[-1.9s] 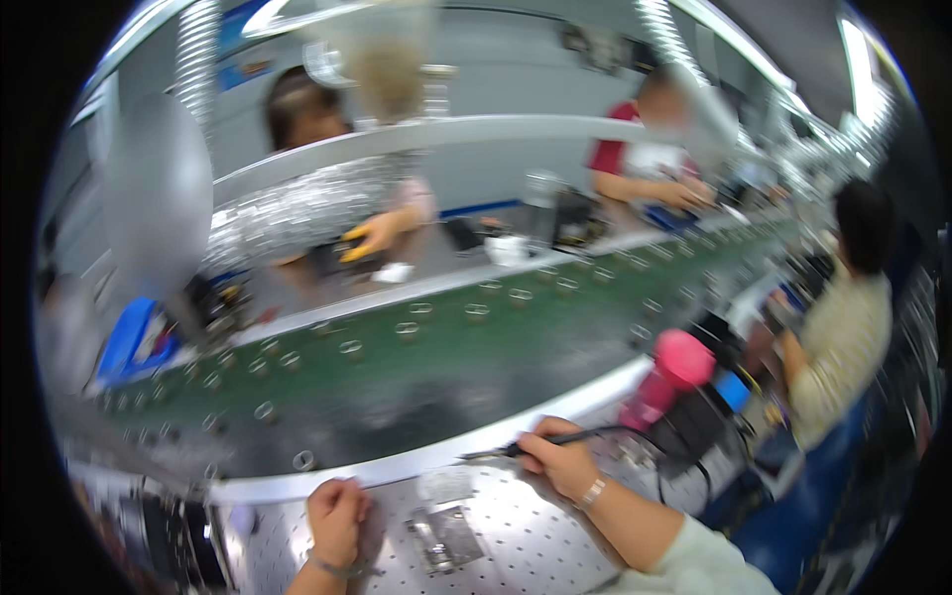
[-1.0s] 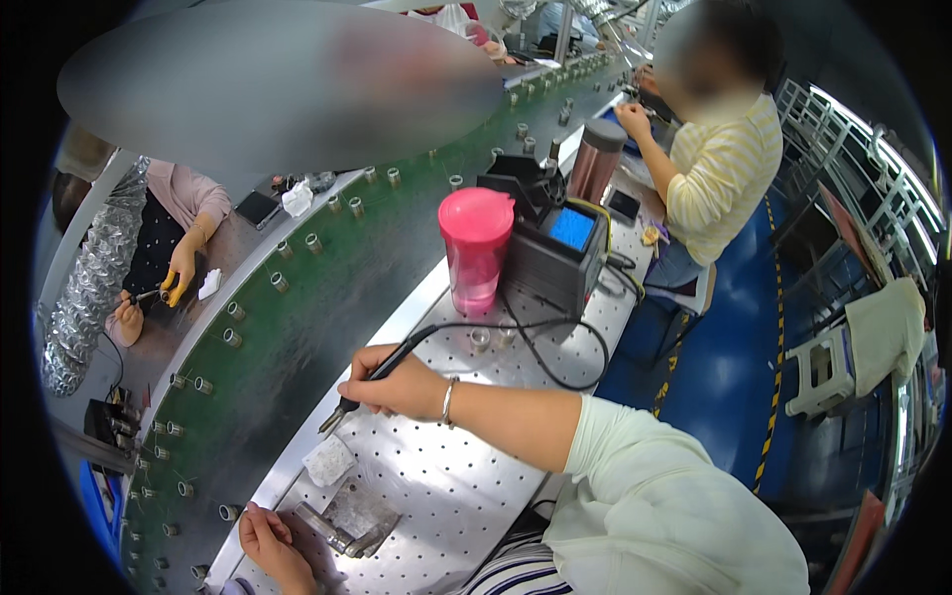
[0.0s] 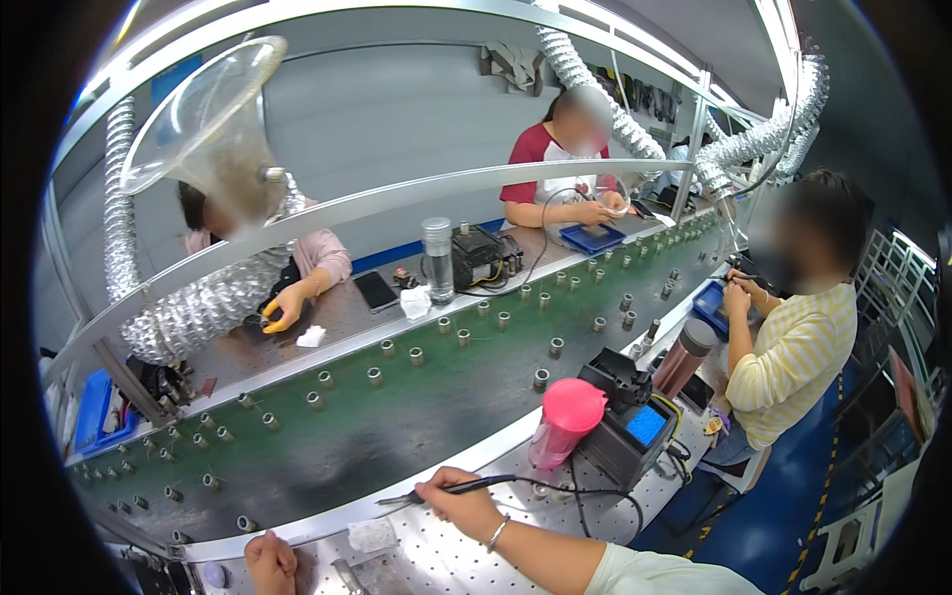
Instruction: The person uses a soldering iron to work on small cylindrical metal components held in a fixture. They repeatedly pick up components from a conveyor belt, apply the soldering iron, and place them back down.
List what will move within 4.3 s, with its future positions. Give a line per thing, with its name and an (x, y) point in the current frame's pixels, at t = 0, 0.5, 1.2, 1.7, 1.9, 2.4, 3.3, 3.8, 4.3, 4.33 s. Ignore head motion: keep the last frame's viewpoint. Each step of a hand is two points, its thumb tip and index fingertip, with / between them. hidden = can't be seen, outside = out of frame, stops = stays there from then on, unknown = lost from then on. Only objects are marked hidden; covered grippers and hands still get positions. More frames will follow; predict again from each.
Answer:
left hand: (264, 531)/(277, 558) (287, 502)/(295, 533) (291, 505)/(295, 535) (287, 502)/(289, 531) (285, 502)/(287, 530) (284, 505)/(286, 533) (288, 504)/(291, 534) (295, 507)/(295, 536) (302, 509)/(301, 537) (306, 507)/(306, 536)
right hand: (417, 486)/(429, 495) (425, 480)/(435, 487) (424, 485)/(434, 492) (418, 484)/(427, 492) (417, 484)/(427, 494) (419, 485)/(431, 495) (422, 489)/(432, 498) (426, 488)/(437, 499) (434, 484)/(442, 491) (440, 484)/(449, 491)

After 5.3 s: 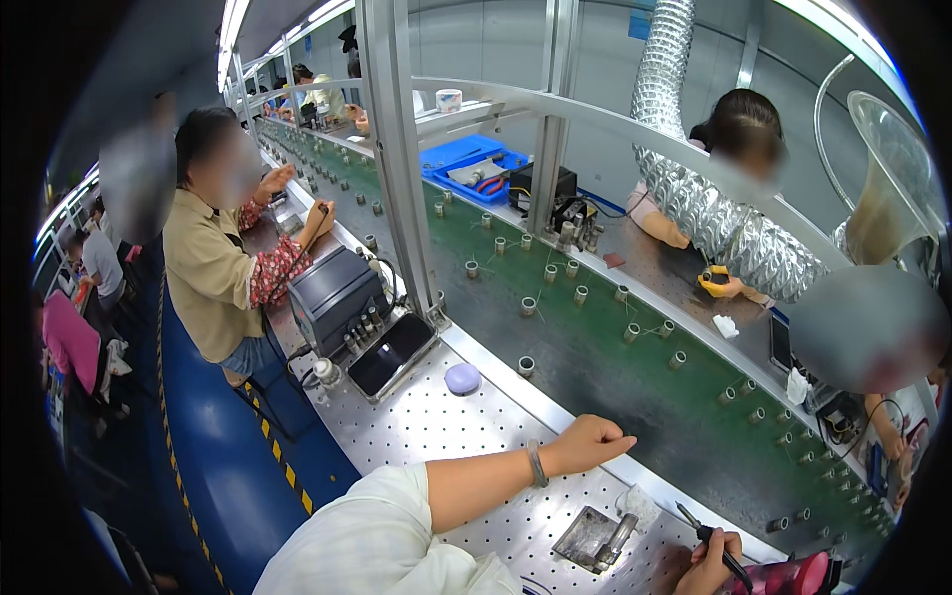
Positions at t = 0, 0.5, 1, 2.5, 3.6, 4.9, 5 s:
black-handled soldering iron: (710, 537) (710, 538) (710, 538) (700, 540) (698, 539) (676, 563) (675, 561)
left hand: (634, 441)/(600, 448) (640, 439)/(606, 444) (637, 443)/(602, 449) (632, 444)/(598, 452) (630, 445)/(597, 453) (754, 520)/(760, 509) (750, 517)/(757, 507)
right hand: (721, 531)/(713, 547) (727, 531)/(718, 550) (726, 530)/(716, 546) (709, 535)/(706, 548) (706, 533)/(704, 545) (665, 545)/(674, 547) (664, 545)/(672, 546)

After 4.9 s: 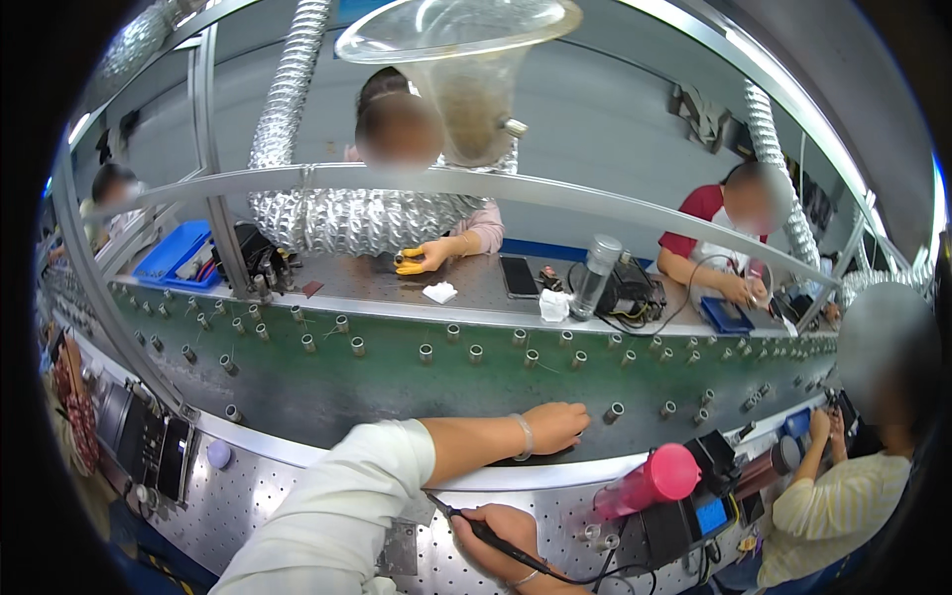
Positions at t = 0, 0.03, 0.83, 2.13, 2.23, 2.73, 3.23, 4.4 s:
black-handled soldering iron: (483, 530) (481, 529) (494, 493) (490, 490) (489, 490) (490, 491) (487, 495) (484, 498)
left hand: (574, 440)/(573, 428) (569, 440)/(568, 428) (374, 467)/(378, 456) (374, 477)/(382, 462) stops
right hand: (456, 519)/(466, 517) (456, 519)/(466, 517) (500, 485)/(506, 495) (496, 484)/(502, 492) (496, 483)/(501, 491) (497, 485)/(502, 494) (491, 490)/(497, 498) (489, 492)/(494, 500)

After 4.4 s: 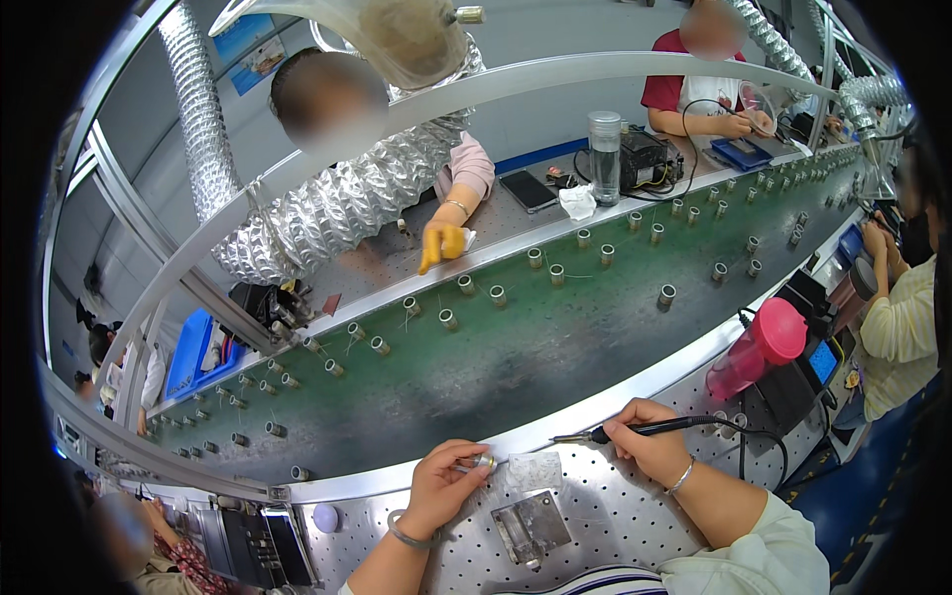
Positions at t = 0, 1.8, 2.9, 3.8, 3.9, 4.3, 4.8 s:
black-handled soldering iron: (604, 434) (604, 433) (624, 468) (610, 512) stops
small metal cylinder: (486, 461) hidden (518, 508) (519, 516) stops
right hand: (607, 426)/(614, 431) (605, 425)/(612, 433) (639, 458)/(633, 452) (617, 519)/(620, 496) stops

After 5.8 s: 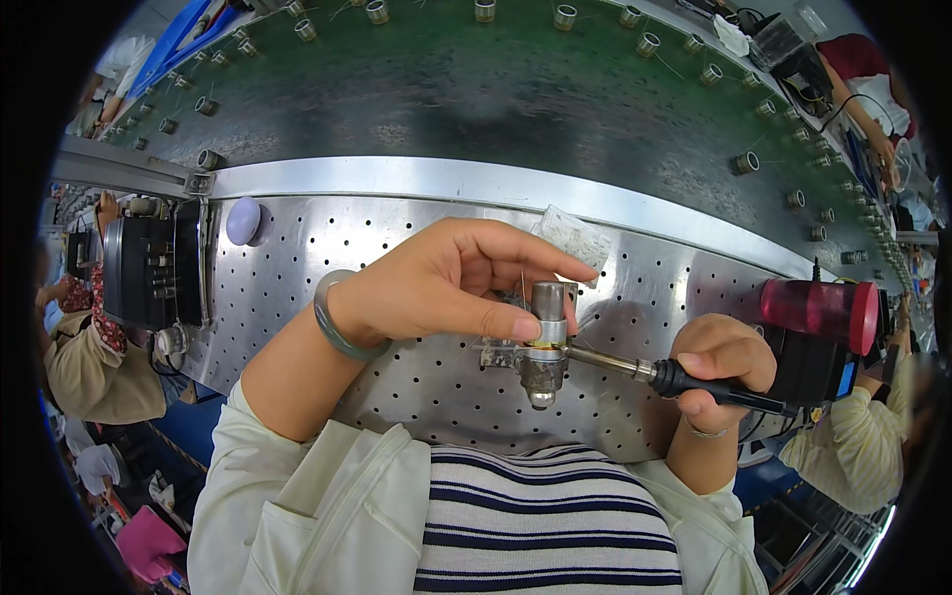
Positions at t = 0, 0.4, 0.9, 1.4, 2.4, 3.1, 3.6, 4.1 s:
left hand: (535, 340)/(586, 275) (542, 355)/(591, 263) (537, 351)/(590, 256) stops
right hand: (667, 403)/(688, 361) (672, 396)/(692, 361) (676, 392)/(697, 359) (683, 395)/(703, 362) (671, 391)/(688, 357) (678, 388)/(694, 357) stops

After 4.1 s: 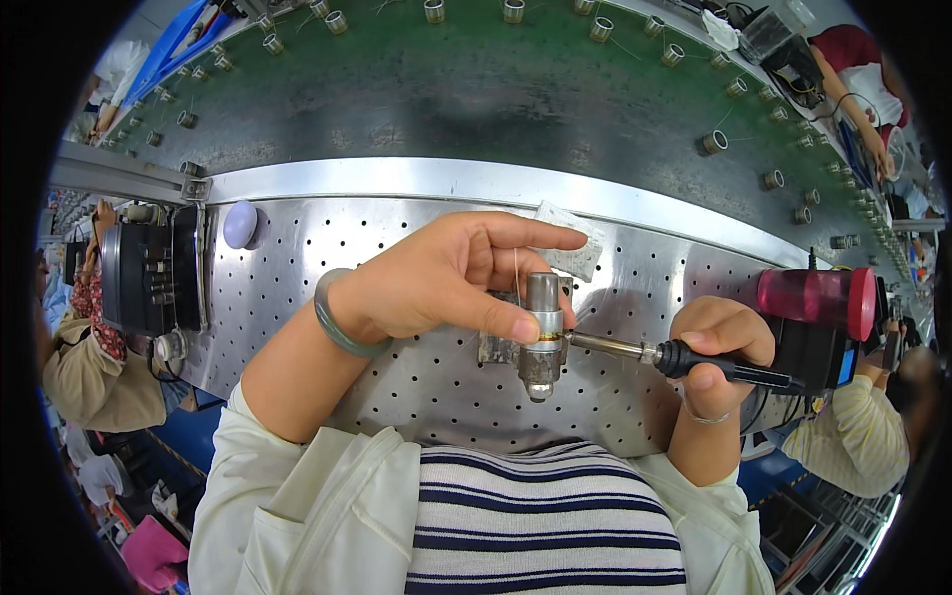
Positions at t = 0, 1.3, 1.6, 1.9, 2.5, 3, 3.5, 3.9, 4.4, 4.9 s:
black-handled soldering iron: (674, 358) (672, 359) (670, 360) (669, 361) (671, 361) (713, 333) (702, 318) (681, 311) (743, 317) (731, 336)
small metal cylinder: (543, 303) (544, 303) (546, 304) (545, 304) (547, 304) (534, 233) (227, 102) (223, 111) stops
small metal cylinder: (714, 143) (714, 143) (714, 143) (714, 143) (714, 143) (714, 143) (714, 143) (714, 143) (705, 123) (443, 124)
left hand: (536, 343)/(583, 244) (538, 340)/(579, 253) (540, 338)/(580, 251) (540, 340)/(580, 251) (539, 340)/(578, 245) (513, 230)/(539, 160) (245, 100)/(226, 92) (402, 119)/(404, 81) (681, 147)/(674, 105) (460, 146)/(446, 122)
right hand: (682, 374)/(698, 338) (676, 380)/(691, 339) (673, 379)/(688, 341) (672, 378)/(689, 342) (675, 380)/(691, 344) (740, 346)/(734, 319) (728, 327)/(720, 307) (702, 311)/(703, 299) (755, 318)/(756, 307) (761, 342)/(744, 321)

